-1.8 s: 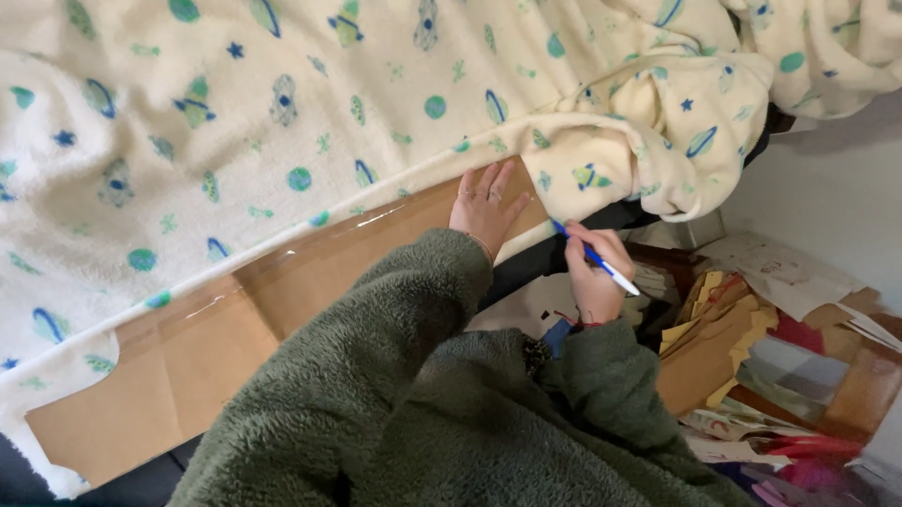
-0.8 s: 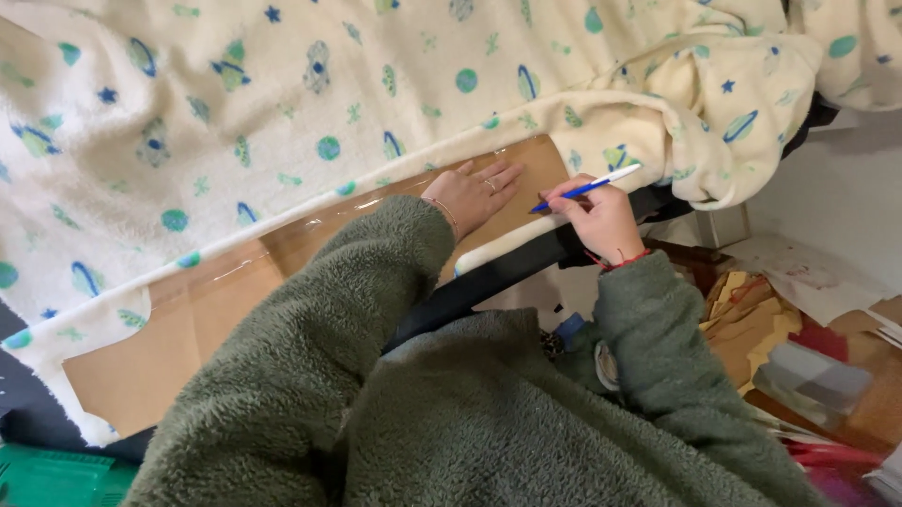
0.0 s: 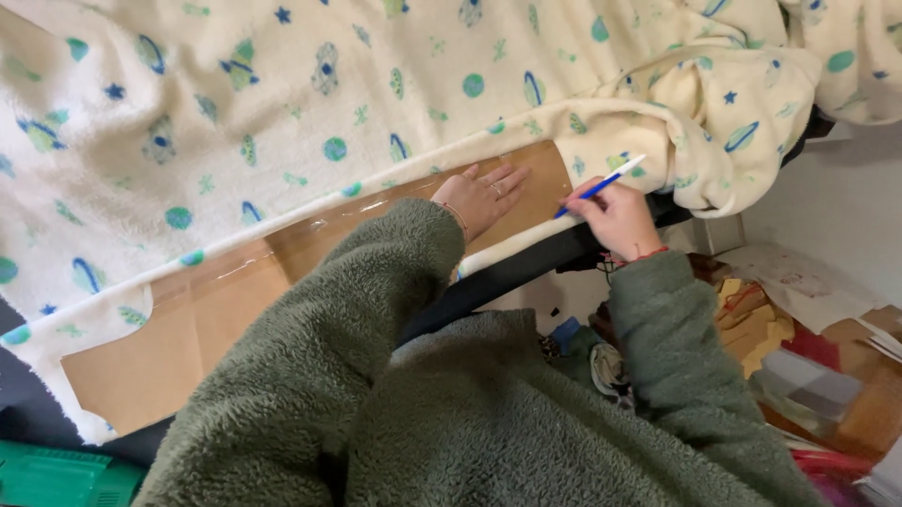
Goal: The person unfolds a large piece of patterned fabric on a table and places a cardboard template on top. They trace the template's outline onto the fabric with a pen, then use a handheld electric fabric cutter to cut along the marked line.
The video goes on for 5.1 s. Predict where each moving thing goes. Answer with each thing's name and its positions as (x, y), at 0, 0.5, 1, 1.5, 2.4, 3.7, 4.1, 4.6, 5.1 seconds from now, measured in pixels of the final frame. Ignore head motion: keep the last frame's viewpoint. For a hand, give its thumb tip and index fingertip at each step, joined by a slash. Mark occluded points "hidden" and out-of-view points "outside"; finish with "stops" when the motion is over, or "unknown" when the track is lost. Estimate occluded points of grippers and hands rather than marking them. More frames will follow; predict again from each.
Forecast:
blue and white pen: (600, 186) (631, 170) (563, 123) (276, 214) (279, 217) (341, 203) (351, 169) (348, 167) (259, 194)
left hand: (485, 215)/(523, 188) (464, 253)/(491, 217) (345, 287)/(313, 247) (348, 284)/(301, 242) (346, 280)/(287, 242) (358, 283)/(283, 239) (108, 382)/(113, 382) outside (20, 483)/(8, 489)
right hand: (572, 202)/(570, 199) (597, 161)/(596, 160) (528, 133)/(528, 147) (252, 233)/(251, 224) (255, 231)/(254, 226) (311, 211)/(312, 205) (316, 177)/(319, 175) (321, 181)/(327, 184) (233, 208)/(244, 214)

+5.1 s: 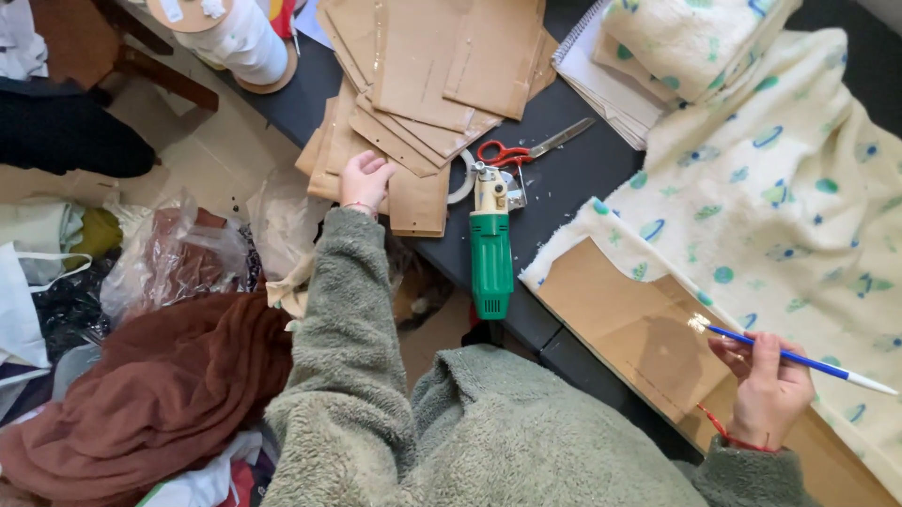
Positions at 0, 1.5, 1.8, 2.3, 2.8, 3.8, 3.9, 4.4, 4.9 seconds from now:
blue and white pen: (799, 359) (781, 367) (786, 368) (765, 347) (769, 340) (756, 316) (751, 313) (719, 308) (609, 320)
folding cardboard template with white tape: (345, 141) (345, 141) (345, 141) (372, 171) (373, 166) (298, 209) (249, 224) (263, 324) (422, 263)
stack of cardboard pattern pieces: (430, 70) (436, 89) (417, 91) (420, 106) stops
left hand: (391, 165)/(373, 153) (412, 142)/(374, 134) (421, 124)/(415, 122) (390, 185)/(346, 173) (357, 214)/(340, 209) (227, 247)/(233, 250) (171, 273)/(184, 269) (184, 291)/(200, 305) (368, 198)/(382, 215)
right hand: (769, 337)/(754, 339) (748, 344)/(735, 341) (753, 344)/(738, 347) (733, 328)/(720, 326) (732, 323)/(718, 321) (730, 310)/(711, 304) (726, 306)/(705, 298) (694, 304)/(672, 294) (610, 334)/(583, 319)

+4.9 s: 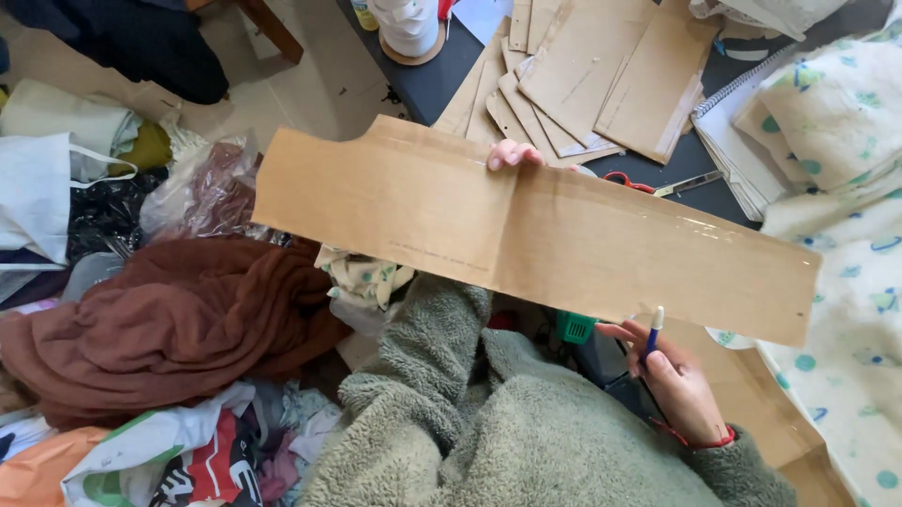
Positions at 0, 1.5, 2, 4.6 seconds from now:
blue and white pen: (653, 335) (575, 151) (583, 157) hidden
long cardboard template: (754, 415) hidden hidden outside
folding cardboard template with white tape: (507, 225) (533, 152) (505, 136) (635, 140)
folding brown cardboard template: (467, 101) (467, 101) (390, 149) hidden
left hand: (477, 149)/(490, 168) (497, 218)/(497, 197) (383, 219)/(355, 200) (894, 231)/outside
right hand: (652, 348)/(625, 329) (552, 198)/(558, 187) (562, 200)/(566, 194) unknown

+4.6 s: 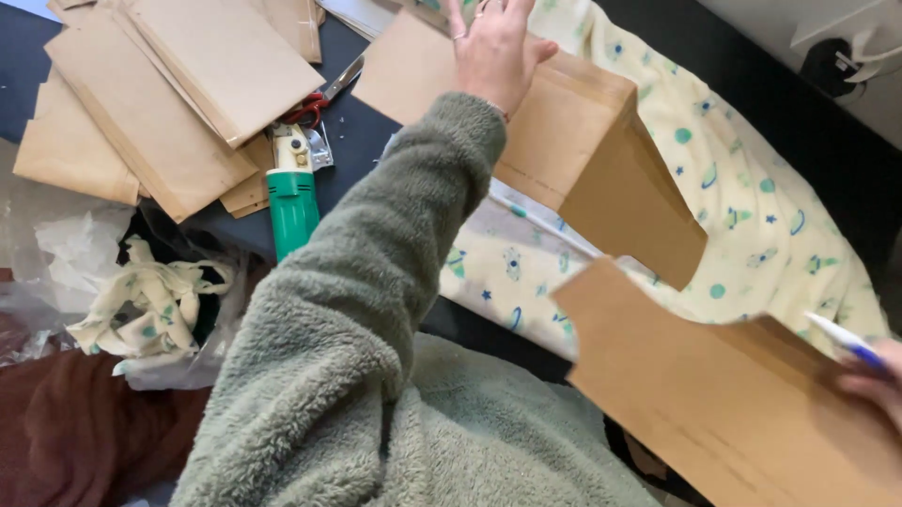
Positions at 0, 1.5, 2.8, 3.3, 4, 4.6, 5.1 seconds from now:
blue and white pen: hidden (589, 212) (377, 192) (655, 193) (678, 286) stops
long cardboard template: (592, 148) (487, 159) (487, 159) (487, 159) (509, 149) outside outside
folding brown cardboard template: hidden (519, 292) (457, 272) (537, 290) (360, 214) (227, 301) outside
left hand: (546, 46)/(540, 15) (475, 332)/(490, 295) (486, 324)/(484, 302) (486, 312)/(508, 289) (241, 257)/(182, 202) (159, 409)/(149, 387) outside

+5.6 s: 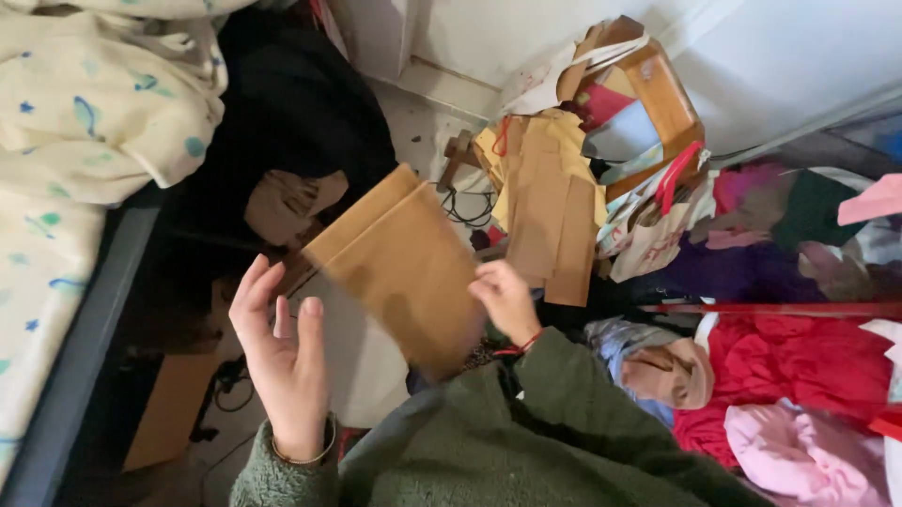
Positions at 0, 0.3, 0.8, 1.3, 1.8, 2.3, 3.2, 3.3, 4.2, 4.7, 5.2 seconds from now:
green electric fabric cutter: outside outside outside outside outside outside (295, 316) (286, 315) (285, 316) (264, 312) (248, 309)
long cardboard template: (409, 282) (575, 280) hidden hidden hidden hidden hidden hidden hidden hidden hidden
folding brown cardboard template: (369, 218) (562, 269) hidden hidden hidden hidden hidden hidden hidden hidden hidden
left hand: (299, 306)/(269, 281) (324, 350)/(316, 326) (186, 487)/(175, 460) outside outside outside (205, 339)/(178, 319) (211, 343)/(177, 316) (215, 343)/(179, 320) stops
right hand: (475, 288)/(478, 278) (599, 260)/(606, 252) (334, 287)/(324, 264) outside outside outside (301, 342)/(305, 296) (293, 343)/(301, 299) (287, 338)/(290, 301) (269, 333)/(271, 295) (256, 330)/(256, 294)

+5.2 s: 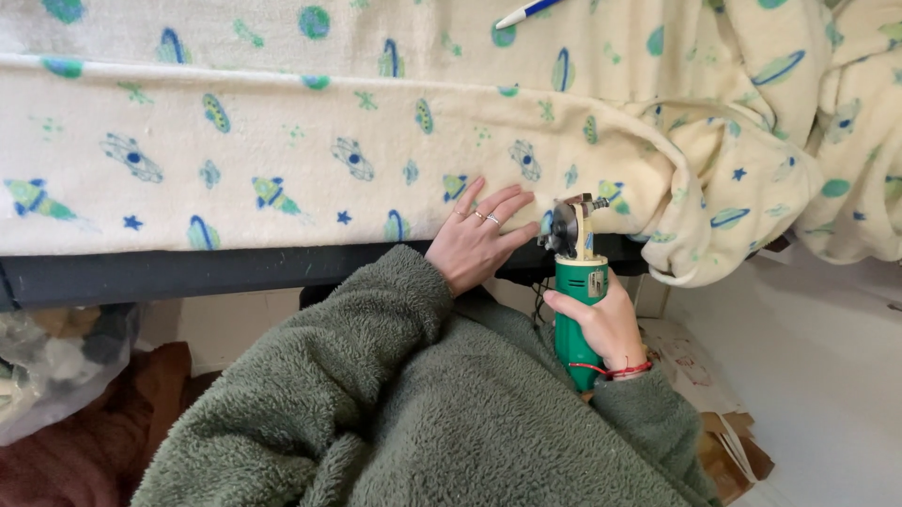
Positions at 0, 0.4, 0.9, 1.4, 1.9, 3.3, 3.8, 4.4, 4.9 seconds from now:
green electric fabric cutter: (581, 293) (581, 283) (582, 274) (583, 262) (584, 250) (583, 227) (581, 204) (584, 188) (580, 177)
left hand: (510, 249)/(535, 225) (511, 246)/(534, 227) (509, 247)/(532, 227) (510, 246)/(530, 227) (510, 246)/(530, 227) (507, 249)/(530, 227) (504, 253)/(527, 226) (506, 252)/(528, 228) (520, 153)/(521, 130)
right hand: (550, 295)/(570, 275) (552, 286)/(569, 266) (552, 278)/(571, 256) (554, 264)/(571, 241) (555, 252)/(571, 231) (552, 228)/(570, 211) (551, 210)/(567, 195) (555, 194)/(567, 182) (553, 185)/(567, 173)

